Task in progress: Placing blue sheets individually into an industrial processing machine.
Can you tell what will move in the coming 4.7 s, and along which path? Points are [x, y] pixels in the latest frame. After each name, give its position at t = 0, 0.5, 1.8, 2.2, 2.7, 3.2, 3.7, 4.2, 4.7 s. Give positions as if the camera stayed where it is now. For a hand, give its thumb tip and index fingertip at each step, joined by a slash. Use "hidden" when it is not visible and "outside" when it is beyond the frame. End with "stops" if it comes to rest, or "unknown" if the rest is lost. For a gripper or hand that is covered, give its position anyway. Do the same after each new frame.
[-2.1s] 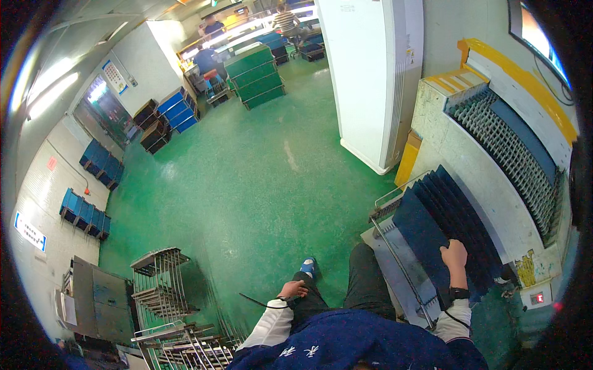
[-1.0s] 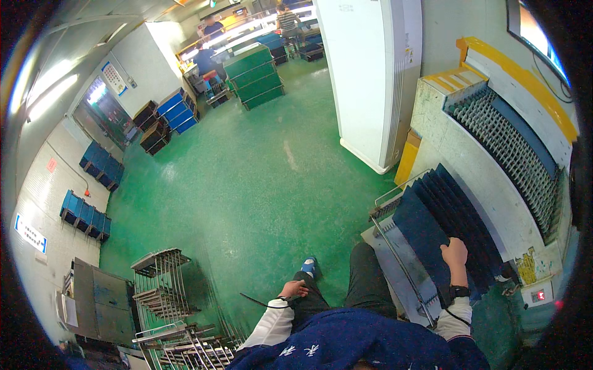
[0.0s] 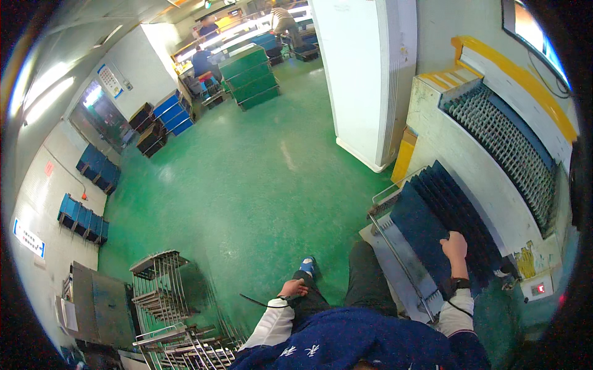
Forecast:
blue sheet: [423, 231] [421, 231] [517, 152] [520, 144] stops
blue sheet: hidden hidden [442, 234] [442, 234] [442, 234] [442, 234] [433, 231] [431, 228] [427, 227]
right hand: [444, 241]/[451, 236] [449, 239]/[456, 230] [514, 178]/[512, 180] [518, 157]/[511, 157] [510, 164]/[504, 165] [470, 215]/[466, 217] [452, 232]/[455, 227] [447, 236]/[452, 233] [445, 236]/[451, 233]

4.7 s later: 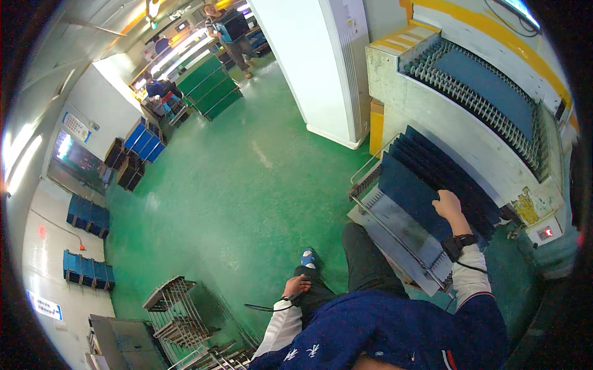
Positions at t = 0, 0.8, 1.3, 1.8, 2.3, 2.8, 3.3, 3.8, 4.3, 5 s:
blue sheet: [415, 196] [421, 198] [414, 197] [412, 197] [416, 189] [484, 141] [481, 123] [481, 107] stops
right hand: [437, 202]/[442, 198] [436, 201]/[440, 199] [435, 201]/[439, 198] [433, 202]/[438, 198] [443, 195]/[449, 184] [532, 161]/[531, 152] [512, 167]/[511, 161] [494, 134]/[492, 134] [489, 128]/[482, 129] [489, 123]/[481, 124]

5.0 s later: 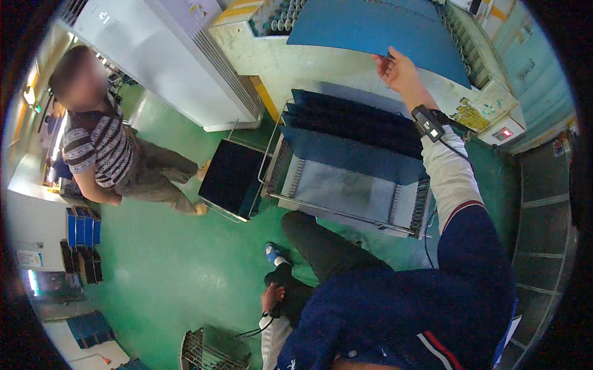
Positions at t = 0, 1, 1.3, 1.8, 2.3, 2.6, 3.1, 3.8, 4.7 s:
blue sheet: [350, 154] [350, 154] [350, 154] [326, 160] [328, 161] [327, 163] [333, 163] [349, 162] [342, 160]
right hand: [391, 48]/[380, 52] [361, 175]/[359, 152] [358, 167]/[358, 149] [365, 156]/[366, 141] [364, 155]/[366, 140] [363, 155]/[365, 140] [355, 148]/[354, 137] [353, 149]/[355, 146] [355, 151]/[356, 145]

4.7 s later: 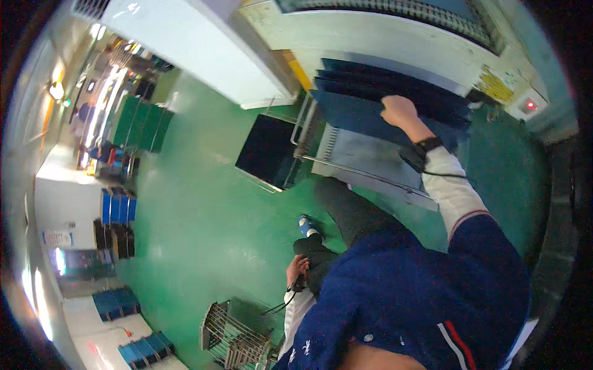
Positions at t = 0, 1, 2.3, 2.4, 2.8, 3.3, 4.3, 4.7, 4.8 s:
blue sheet: [375, 120] [355, 124] stops

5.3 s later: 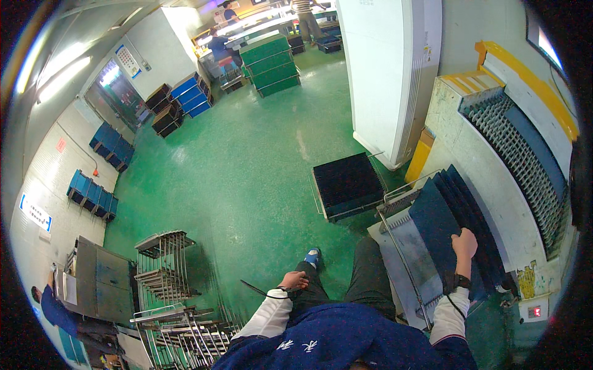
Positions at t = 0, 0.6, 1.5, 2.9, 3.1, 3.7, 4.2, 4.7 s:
blue sheet: [435, 228] [436, 228] [435, 229] [438, 230] [479, 207] [517, 170] [533, 160] [536, 153]
right hand: [456, 237]/[463, 233] [456, 236]/[464, 234] [456, 237]/[464, 233] [491, 220]/[497, 210] [523, 211]/[527, 205] [524, 212]/[527, 208] [534, 184]/[534, 183] [533, 182]/[539, 180]

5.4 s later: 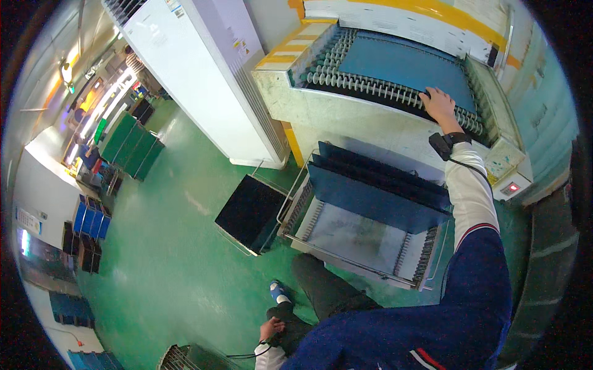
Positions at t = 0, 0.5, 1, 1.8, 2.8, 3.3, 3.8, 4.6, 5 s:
right hand: [423, 96]/[430, 88] [411, 111]/[413, 104] [376, 202]/[377, 191] [376, 197]/[379, 188] [381, 197]/[387, 186] [382, 197]/[387, 186] unknown

